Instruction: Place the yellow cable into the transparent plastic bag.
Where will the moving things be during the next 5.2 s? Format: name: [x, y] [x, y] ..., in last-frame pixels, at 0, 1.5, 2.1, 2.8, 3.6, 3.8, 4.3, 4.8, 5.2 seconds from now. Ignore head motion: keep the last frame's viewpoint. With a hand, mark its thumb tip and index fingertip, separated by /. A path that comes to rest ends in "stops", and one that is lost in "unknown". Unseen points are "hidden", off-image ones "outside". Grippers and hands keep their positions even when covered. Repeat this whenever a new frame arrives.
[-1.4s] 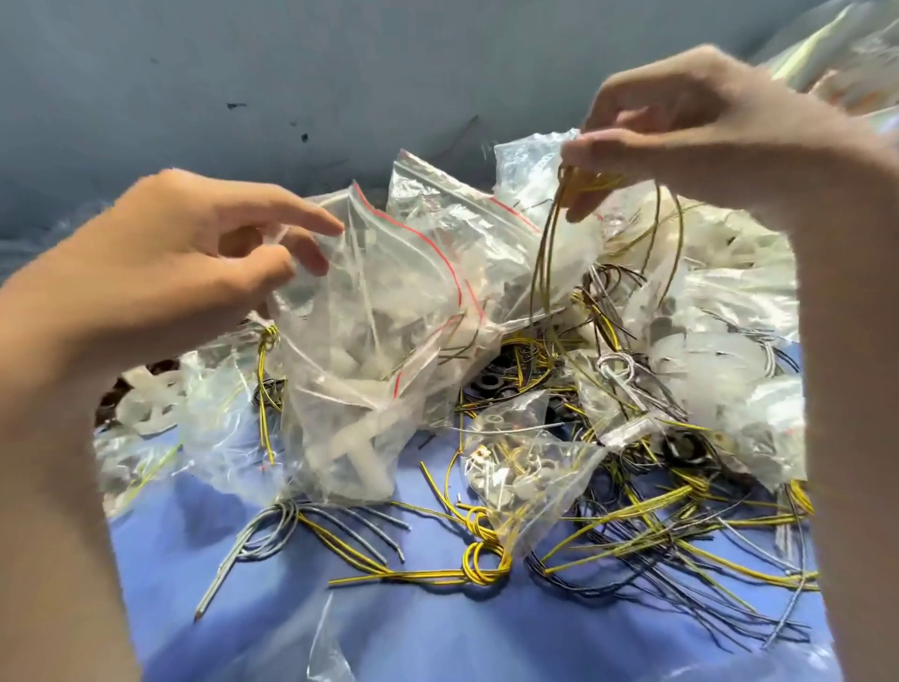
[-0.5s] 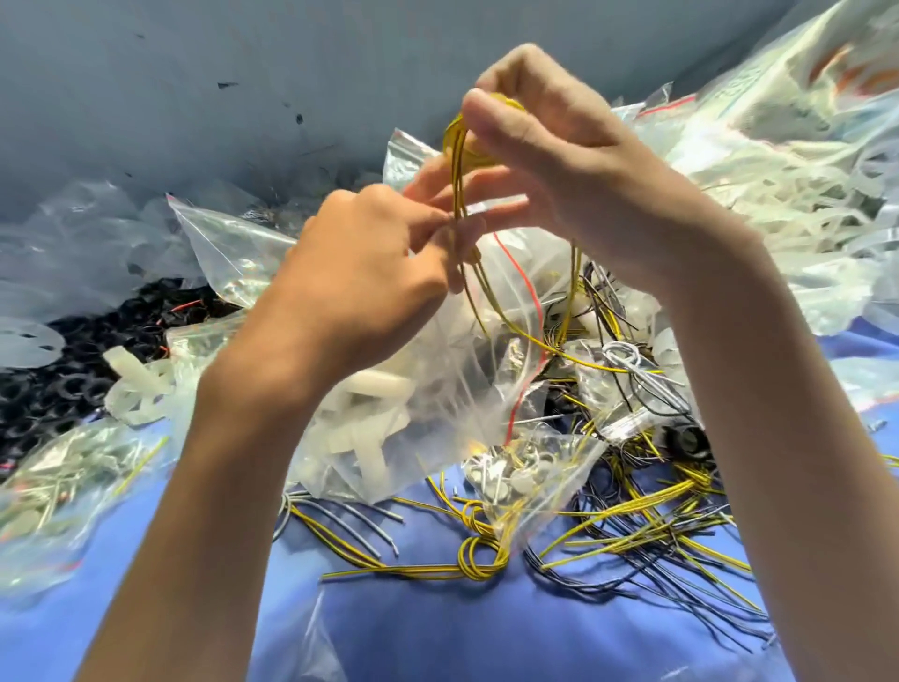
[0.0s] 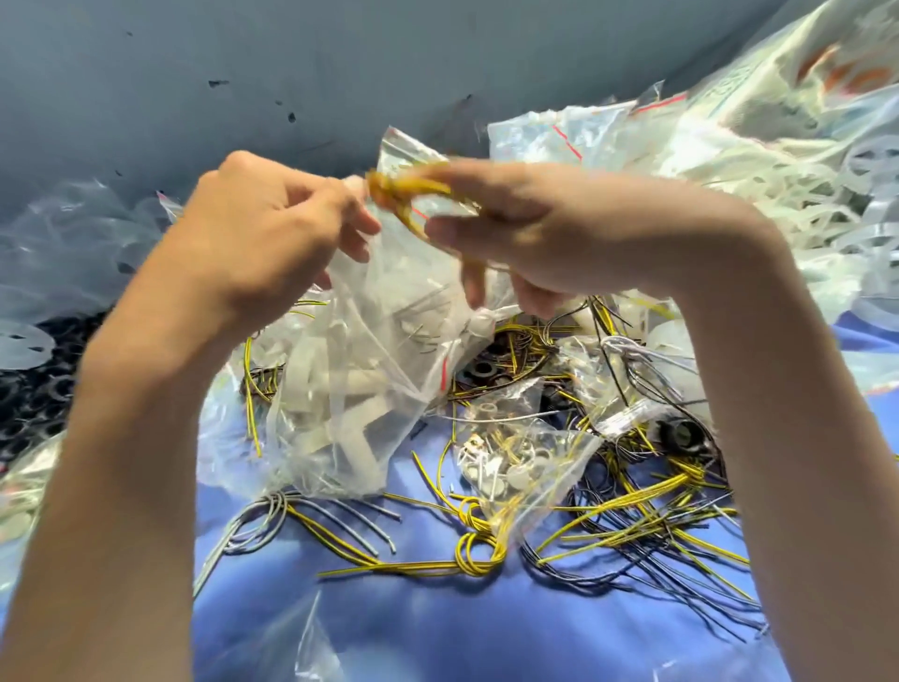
clear zip bag with white plastic parts: [368, 359] [363, 367] [363, 372] [362, 433] [355, 407] [356, 398] [356, 384] [359, 407] [358, 403]
knotted yellow cable: [407, 194] [381, 374] [378, 365] [445, 297] [389, 352] [394, 315] [393, 284] [391, 287] [402, 334]
left hand: [366, 170]/[384, 229] [415, 205]/[409, 231] [409, 257]/[450, 236] [469, 418]/[471, 399] [416, 329]/[393, 348] [403, 290]/[366, 337] [398, 330]/[362, 379] [440, 350]/[412, 390] [401, 357]/[398, 374]
right hand: [419, 225]/[382, 219] [445, 360]/[405, 339] [432, 357]/[424, 305] [441, 310]/[418, 279] [411, 301]/[404, 307] [410, 268]/[417, 269] [423, 208]/[429, 229] [398, 237]/[416, 254] [419, 292]/[406, 300]

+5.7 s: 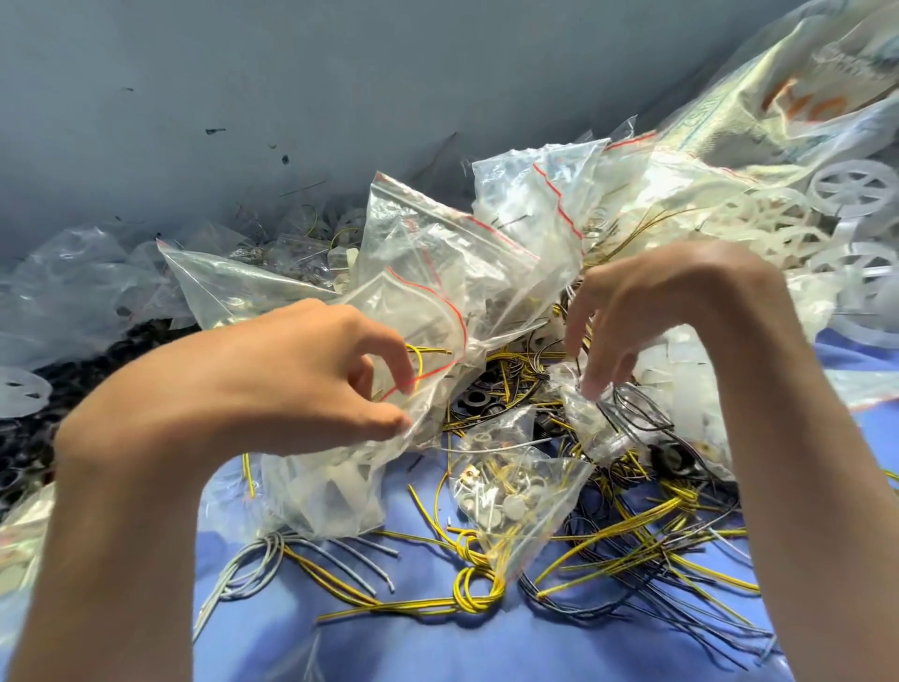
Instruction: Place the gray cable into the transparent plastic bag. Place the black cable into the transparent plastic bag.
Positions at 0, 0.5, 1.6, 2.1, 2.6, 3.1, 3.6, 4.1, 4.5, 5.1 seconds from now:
clear zip bag with white plastic parts: [358, 443] [357, 430] [353, 403] [355, 402] [368, 403] [368, 408] [369, 393] stops
knotted yellow cable: [419, 359] [401, 360] [371, 377] [369, 385] [363, 403] [359, 422] [355, 426] [348, 423] [344, 425] [352, 429]
knotted gray cable: [615, 397] [565, 329] [520, 92] [451, 310] [473, 350] [376, 374] [322, 414] [302, 416] [284, 414] [310, 425]
left hand: [423, 421]/[418, 398] [383, 385]/[387, 387] [401, 367]/[368, 278] [359, 323]/[383, 269] [374, 301]/[407, 257] [378, 267]/[395, 221] [358, 267]/[365, 232] [352, 269]/[363, 233] [342, 268]/[359, 239] [355, 278]/[372, 240]
right hand: [580, 405]/[568, 368] [549, 310]/[543, 321] [536, 106]/[480, 18] [467, 311]/[409, 308] [466, 330]/[429, 345] [424, 346]/[407, 368] [509, 357]/[514, 375] [516, 371]/[516, 381] [513, 387]/[511, 365] [455, 315]/[447, 290]

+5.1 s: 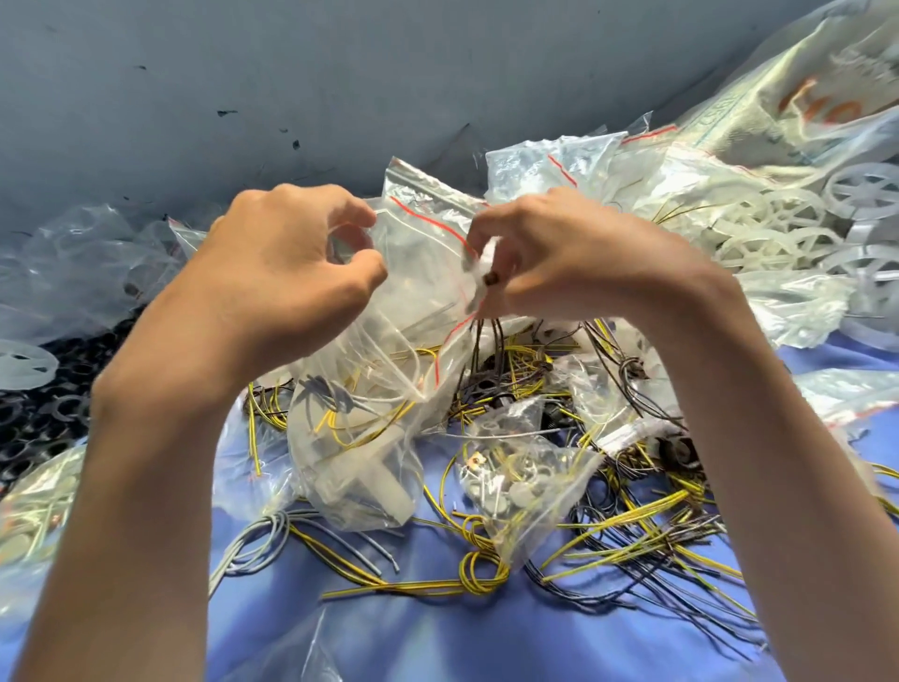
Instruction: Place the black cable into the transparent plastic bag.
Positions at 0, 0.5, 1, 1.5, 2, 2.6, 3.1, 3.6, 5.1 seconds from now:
clear zip bag with white plastic parts: [377, 373] [388, 378] [388, 373] [394, 389] [389, 386] [377, 388] [386, 385] [387, 388] [385, 377]
knotted yellow cable: [365, 408] [382, 403] [382, 394] [394, 395] [385, 393] [365, 401] [383, 391] [381, 400] [386, 402]
knotted gray cable: [334, 394] [347, 401] [344, 396] [349, 406] [334, 415] [338, 406] [346, 410] [349, 421] [341, 429]
knotted black cable: [489, 316] [488, 213] [438, 206] [430, 296] [438, 289] [429, 352] [440, 344] [405, 379] [391, 371]
left hand: [375, 255]/[390, 221] [411, 259]/[422, 224] [385, 239]/[416, 227] [441, 274]/[437, 304] [427, 314]/[412, 298] [451, 323]/[434, 255] [457, 327]/[428, 259] [448, 339]/[430, 255] [371, 279]/[403, 234]
right hand: [470, 299]/[462, 275] [466, 141]/[459, 157] [431, 205]/[381, 193] [423, 263]/[420, 297] [454, 264]/[469, 295] [404, 377]/[411, 362] [440, 385]/[381, 319] [425, 361]/[462, 369] [454, 226]/[452, 216]

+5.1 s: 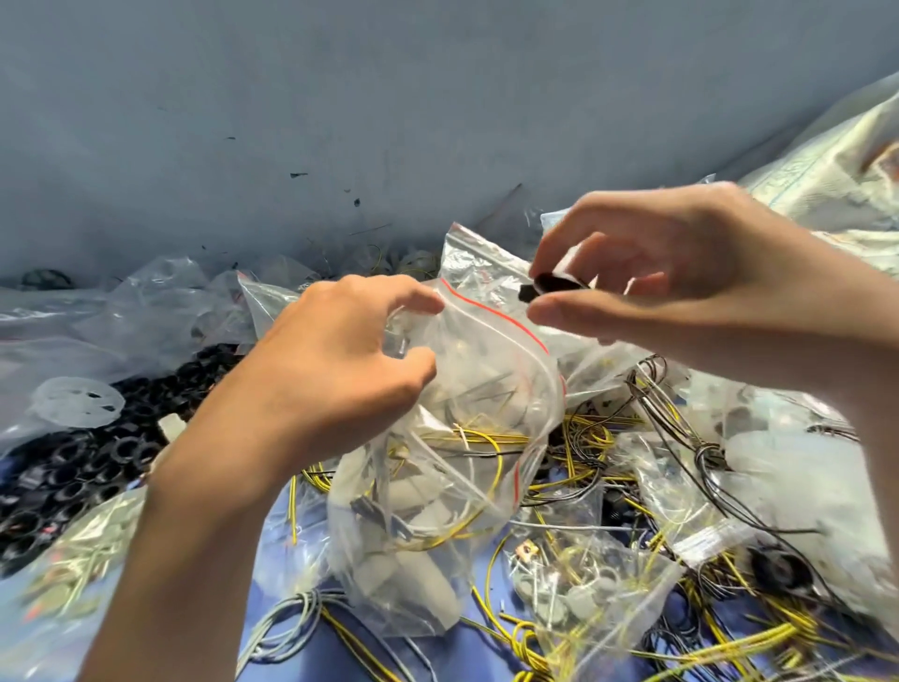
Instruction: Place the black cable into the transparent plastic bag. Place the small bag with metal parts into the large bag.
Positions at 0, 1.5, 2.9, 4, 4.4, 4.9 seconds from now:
clear zip bag with white plastic parts: [435, 457] [406, 438] [405, 436] [421, 449] [421, 444] [427, 459]
knotted yellow cable: [435, 485] [409, 488] [382, 486] [398, 472] [408, 466] [428, 482]
knotted gray cable: [386, 513] [374, 526] [350, 512] [368, 519] [390, 474] [386, 517]
knotted black cable: [442, 450] [408, 445] [405, 436] [429, 441] [400, 469] [399, 483]
small clear bag of metal parts: [579, 591] [579, 591] [560, 391] [487, 333] [481, 357] [514, 374]
left hand: [427, 351]/[462, 305] [298, 303]/[358, 286] [382, 305]/[414, 305] [440, 209]/[454, 349] [441, 310]/[462, 333] [479, 300]/[444, 352]
right hand: [530, 317]/[522, 300] [463, 434]/[469, 430] [502, 302]/[528, 317] [511, 214]/[529, 249] [424, 305]/[457, 261] [520, 303]/[491, 262]

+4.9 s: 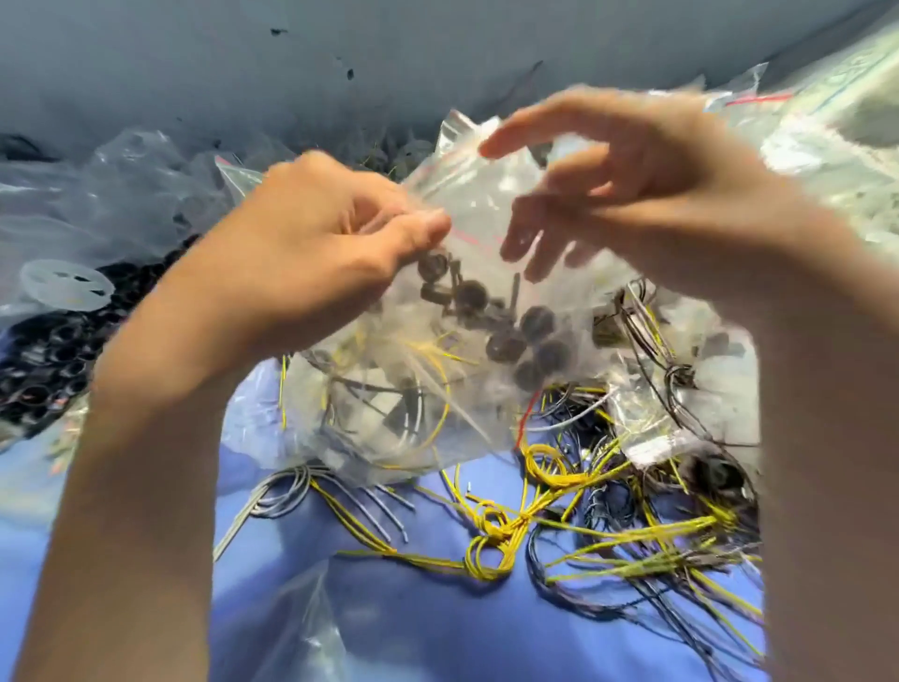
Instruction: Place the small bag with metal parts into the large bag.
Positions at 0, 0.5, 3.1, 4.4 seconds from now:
clear zip bag with white plastic parts: [400, 366] [390, 386] [417, 360] [465, 335]
knotted yellow cable: [400, 387] [383, 400] [385, 400] [454, 394]
knotted gray cable: [358, 415] [345, 420] [390, 434] [494, 425]
knotted black cable: [372, 385] [359, 397] [367, 420] [453, 432]
small clear bag of metal parts: [492, 288] [470, 325] [445, 364] [474, 362]
left hand: [459, 206]/[425, 260] [453, 227]/[439, 264] [361, 219]/[390, 219] [349, 203]/[332, 146]
right hand: [506, 212]/[478, 162] [479, 222]/[449, 208] [465, 342]/[497, 344] [578, 210]/[568, 182]

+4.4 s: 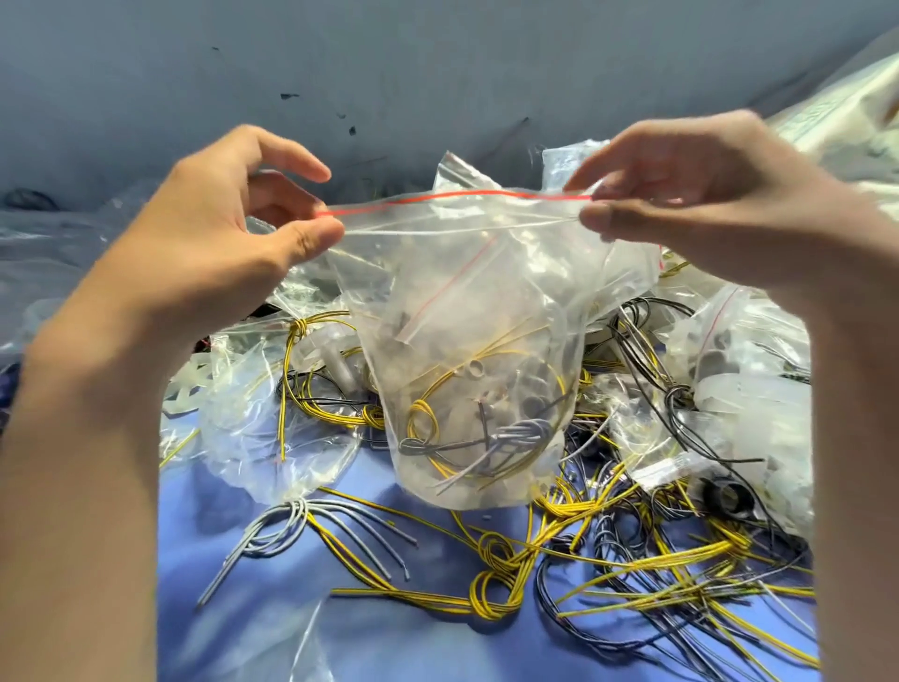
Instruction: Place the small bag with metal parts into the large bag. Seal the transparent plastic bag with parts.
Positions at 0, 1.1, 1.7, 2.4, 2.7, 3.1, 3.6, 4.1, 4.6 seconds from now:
clear zip bag with white plastic parts: [466, 349] [469, 361] [462, 372] [426, 368] [437, 323] [342, 343] [357, 369] stops
knotted yellow cable: [457, 408] [457, 415] [450, 413] [426, 422] [429, 385] [320, 381] [331, 371] [330, 402] [330, 402]
knotted gray cable: [499, 439] [495, 445] [496, 450] [475, 450] [467, 410] [330, 364] [341, 346] [348, 378] hidden
knotted black cable: [457, 447] [456, 452] [452, 455] [434, 449] [427, 396] hidden hidden hidden hidden
small clear bag of metal parts: [478, 366] [479, 374] [483, 386] [469, 390] [460, 369] hidden hidden hidden hidden
empty clear zip bag: [270, 415] [270, 415] [270, 415] [270, 415] [270, 415] [270, 415] [227, 404] hidden [417, 185]
left hand: [354, 225]/[339, 172] [421, 252]/[423, 201] [450, 253]/[460, 204] [423, 231]/[416, 186] [234, 205]/[239, 197] [289, 305]/[288, 324] [247, 364]/[262, 346] [120, 152]/[197, 122] [370, 131]/[358, 101]
right hand: [570, 226]/[559, 200] [522, 238]/[521, 239] [495, 256]/[478, 275] [447, 337]/[492, 314] [483, 253]/[506, 254] [416, 300]/[388, 190] [324, 332]/[323, 312] [362, 287]/[371, 198] [496, 99]/[526, 99]

